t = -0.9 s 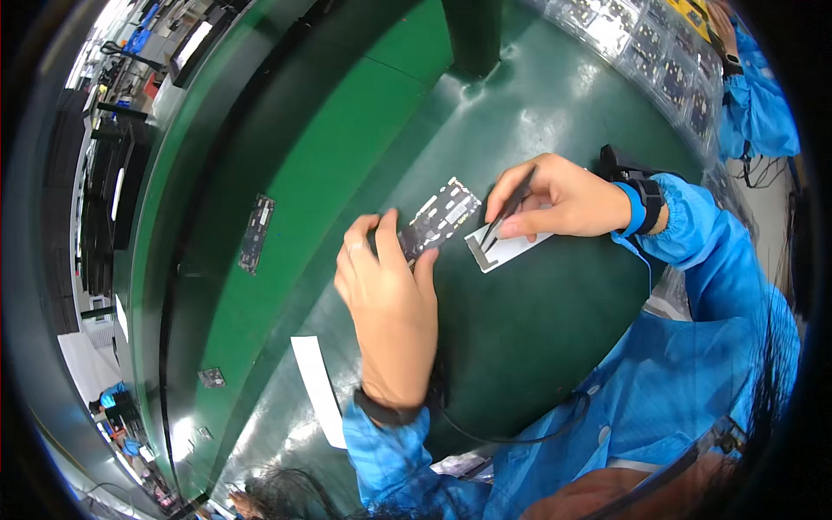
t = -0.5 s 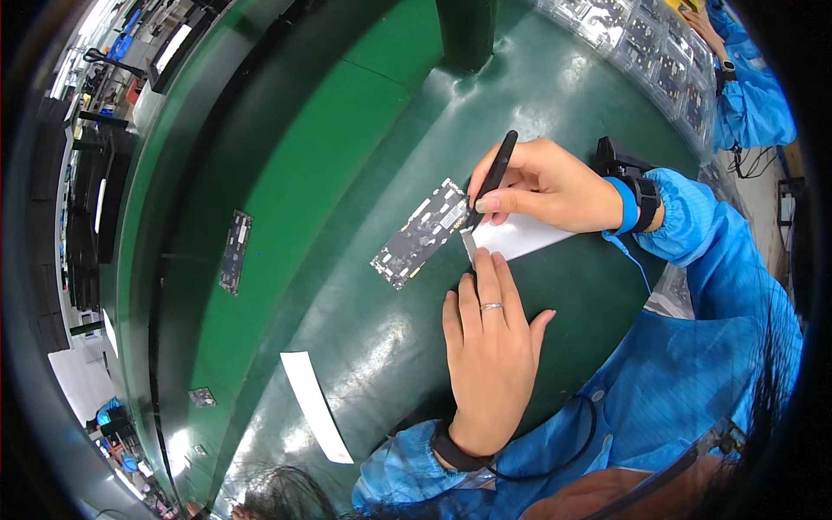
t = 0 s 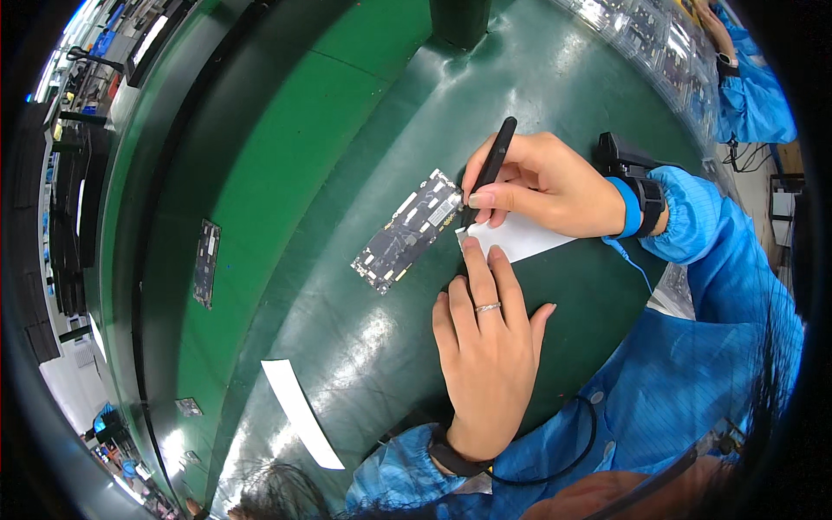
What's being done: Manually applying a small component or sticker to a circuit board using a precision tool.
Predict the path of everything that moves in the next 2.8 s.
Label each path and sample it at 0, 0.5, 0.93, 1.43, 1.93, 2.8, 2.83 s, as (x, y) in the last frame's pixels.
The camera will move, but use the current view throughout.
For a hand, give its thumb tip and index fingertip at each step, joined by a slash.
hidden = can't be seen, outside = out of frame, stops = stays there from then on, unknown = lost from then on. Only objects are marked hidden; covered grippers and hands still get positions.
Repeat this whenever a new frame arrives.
black tweezers: (490, 169) (494, 174) (488, 180) (485, 179) (485, 189) (430, 113) (430, 112)
dark rectangular circuit board: (408, 231) (408, 231) (408, 231) (408, 231) (408, 231) (413, 250) (413, 251)
left hand: (540, 308)/(491, 258) (543, 311)/(494, 261) (541, 317)/(490, 267) (536, 320)/(483, 272) (537, 329)/(485, 282) (558, 286)/(477, 223) (558, 285)/(476, 222)
right hand: (478, 199)/(468, 186) (482, 206)/(472, 197) (477, 207)/(467, 201) (473, 206)/(463, 197) (471, 218)/(464, 208) (428, 148)/(425, 148) (428, 148)/(425, 148)

